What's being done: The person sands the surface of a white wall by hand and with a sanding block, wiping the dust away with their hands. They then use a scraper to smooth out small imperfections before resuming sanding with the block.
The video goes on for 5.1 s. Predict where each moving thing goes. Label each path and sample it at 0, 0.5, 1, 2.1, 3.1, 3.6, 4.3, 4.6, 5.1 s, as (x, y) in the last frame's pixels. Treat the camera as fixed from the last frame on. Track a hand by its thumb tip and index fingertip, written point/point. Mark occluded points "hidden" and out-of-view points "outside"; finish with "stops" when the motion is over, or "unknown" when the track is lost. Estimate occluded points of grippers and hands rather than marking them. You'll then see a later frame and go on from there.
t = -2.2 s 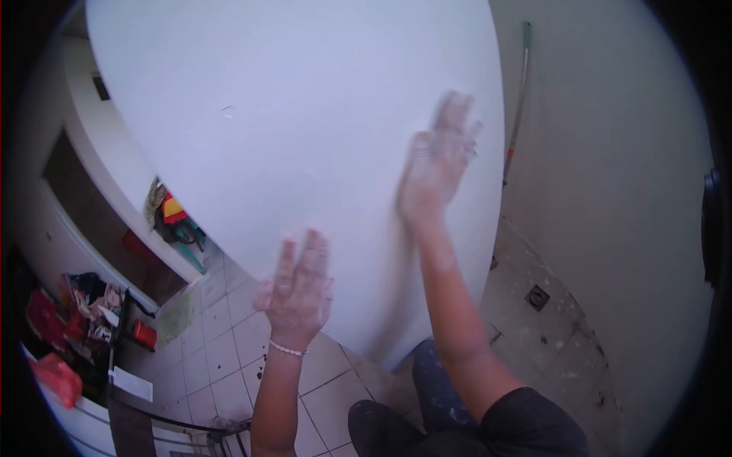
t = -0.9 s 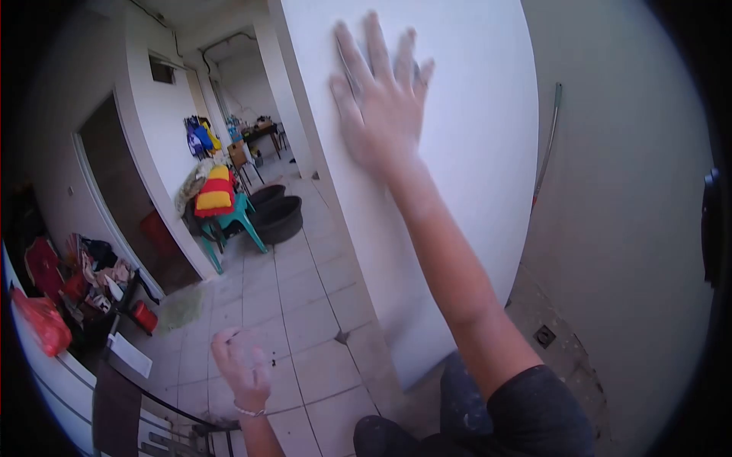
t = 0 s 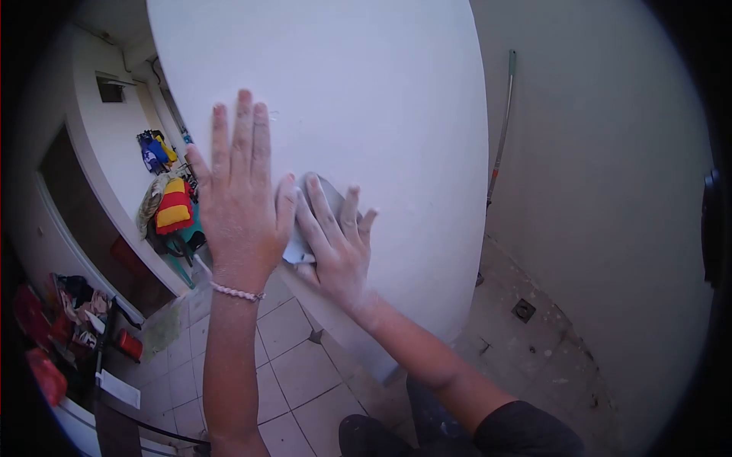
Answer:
folded sheet of sandpaper: (315, 219) (427, 273) (428, 142) (427, 181) (405, 170) (395, 209) (459, 308) (481, 276) (488, 204)
left hand: (280, 175)/(259, 103) (296, 178)/(275, 120) (313, 191)/(286, 140) (317, 213)/(311, 158) (317, 211)/(313, 165) (319, 218)/(315, 171) (406, 206)/(412, 146) (407, 271)/(434, 238) (331, 270)/(340, 216)
right hand: (289, 246)/(298, 196) (410, 287)/(422, 260) (412, 161)/(411, 126) (425, 184)/(406, 167) (414, 177)/(393, 148) (392, 220)/(375, 192) (455, 318)/(454, 298) (476, 277)/(484, 261) (469, 212)/(486, 190)

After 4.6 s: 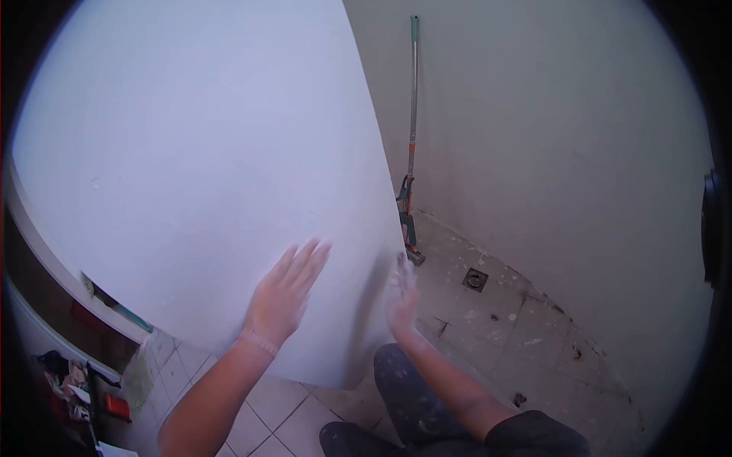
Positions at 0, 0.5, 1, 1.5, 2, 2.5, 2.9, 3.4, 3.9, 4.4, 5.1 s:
folded sheet of sandpaper: (401, 272) (390, 192) (333, 230) (374, 250) (372, 304) (371, 277) (348, 284) (352, 285) (367, 268) (381, 239) (341, 275)
left hand: (307, 291)/(324, 250) (217, 313)/(203, 257) (218, 312)/(209, 256) (220, 307)/(211, 254) (217, 309)/(212, 260) (219, 307)/(216, 260) (218, 305)/(220, 261) (228, 300)/(228, 264) (221, 308)/(226, 270) (230, 317)/(223, 278) (229, 306)/(226, 273)
right hand: (395, 275)/(402, 254) (368, 206)/(383, 176) (318, 243)/(318, 211) (379, 260)/(394, 244) (365, 312)/(370, 297) (368, 282)/(372, 266) (353, 287)/(355, 271) (358, 286)/(362, 269) (367, 274)/(374, 258) (380, 242)/(387, 228) (354, 248)/(364, 229)

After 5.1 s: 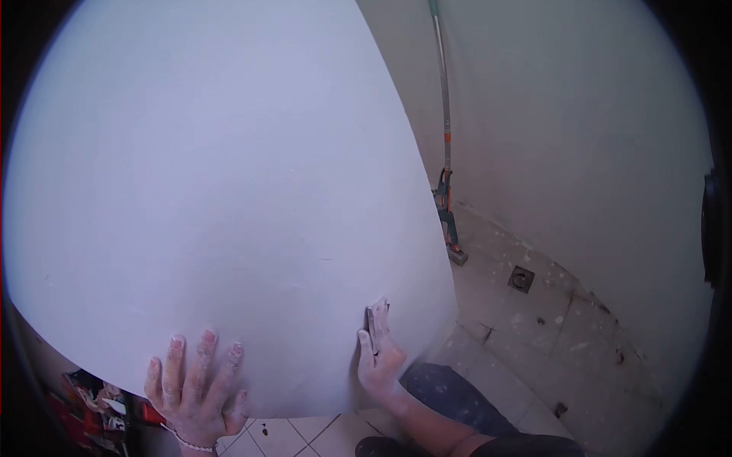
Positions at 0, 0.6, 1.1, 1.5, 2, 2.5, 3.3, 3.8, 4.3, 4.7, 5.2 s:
folded sheet of sandpaper: (374, 321) (430, 194) (415, 182) (414, 179) (354, 210) (416, 240) (388, 143) (434, 327) (515, 346) (514, 364) (478, 385)
left hand: (234, 386)/(227, 345) (229, 390)/(226, 349) (226, 391)/(227, 352) (218, 388)/(227, 353) (213, 386)/(226, 353) (211, 387)/(225, 351) (212, 386)/(222, 350) (261, 339)/(240, 282) (406, 226)/(422, 184) (384, 348)/(406, 329) (373, 350)/(388, 319)
right hand: (389, 287)/(401, 260) (405, 217)/(432, 192) (390, 213)/(418, 181) (400, 215)/(410, 184) (335, 247)/(364, 206) (409, 242)/(411, 214) (392, 177)/(398, 138) (430, 331)/(437, 321) (511, 347)/(513, 334) (516, 363)/(517, 350) (481, 386)/(483, 380)

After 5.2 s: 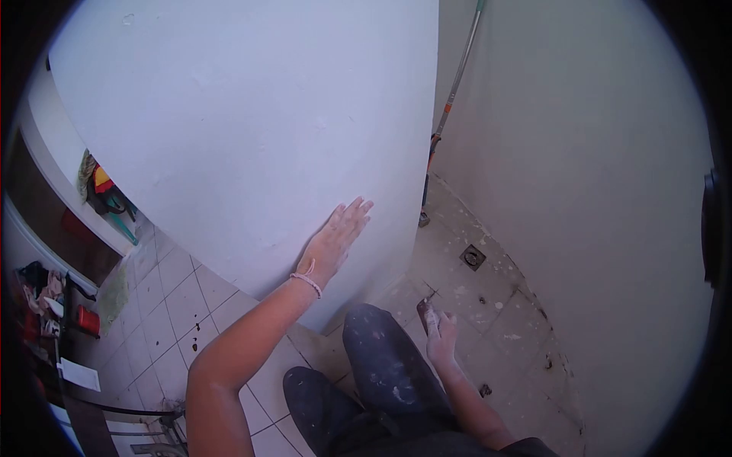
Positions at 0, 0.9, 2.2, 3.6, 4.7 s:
folded sheet of sandpaper: (427, 314) (456, 330) (342, 236) (389, 248) (398, 269)
left hand: (343, 244)/(366, 215) (348, 230)/(374, 208) (270, 272)/(281, 239) (285, 275)/(284, 244) (285, 277)/(287, 244)
right hand: (431, 313)/(431, 312) (461, 327)/(459, 328) (344, 235)/(361, 216) (376, 248)/(393, 238) (394, 264)/(404, 265)

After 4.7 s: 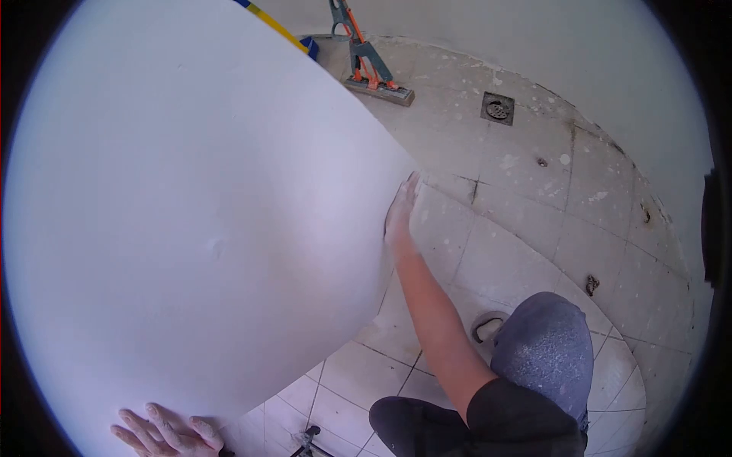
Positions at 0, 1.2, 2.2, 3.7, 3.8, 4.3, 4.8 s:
folded sheet of sandpaper: (407, 191) (398, 178) (262, 279) hidden (182, 418) hidden (293, 368)
left hand: (195, 420)/(145, 400) (193, 414)/(142, 399) (181, 415)/(140, 396) (300, 454)/(298, 454) (304, 454)/(302, 452) outside outside
right hand: (396, 190)/(411, 178) (386, 184)/(402, 167) (245, 336)/(231, 280) unknown

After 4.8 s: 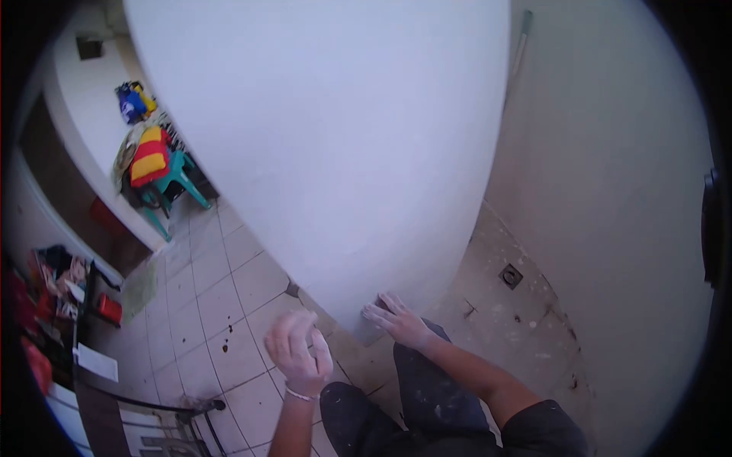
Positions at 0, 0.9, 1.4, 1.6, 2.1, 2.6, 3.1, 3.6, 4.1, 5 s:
folded sheet of sandpaper: (380, 310) (452, 254) (434, 252) (371, 284) (376, 262) (450, 229) (459, 249) (448, 269) (452, 267) (463, 257)
left hand: (316, 332)/(310, 315) (339, 254)/(351, 218) (429, 183)/(430, 148) (445, 172)/(446, 139) (476, 145)/(467, 109) (326, 241)/(340, 188) (349, 181)/(326, 143) (396, 159)/(371, 129) (404, 143)/(370, 120) (408, 154)/(386, 120)
right hand: (381, 321)/(367, 306) (435, 250)/(447, 241) (410, 257)/(420, 243) (364, 286)/(365, 273) (379, 267)/(382, 250) (441, 236)/(453, 222) (454, 247)/(461, 245) (441, 264)/(450, 261) (448, 268)/(456, 261) (458, 253)/(465, 248)

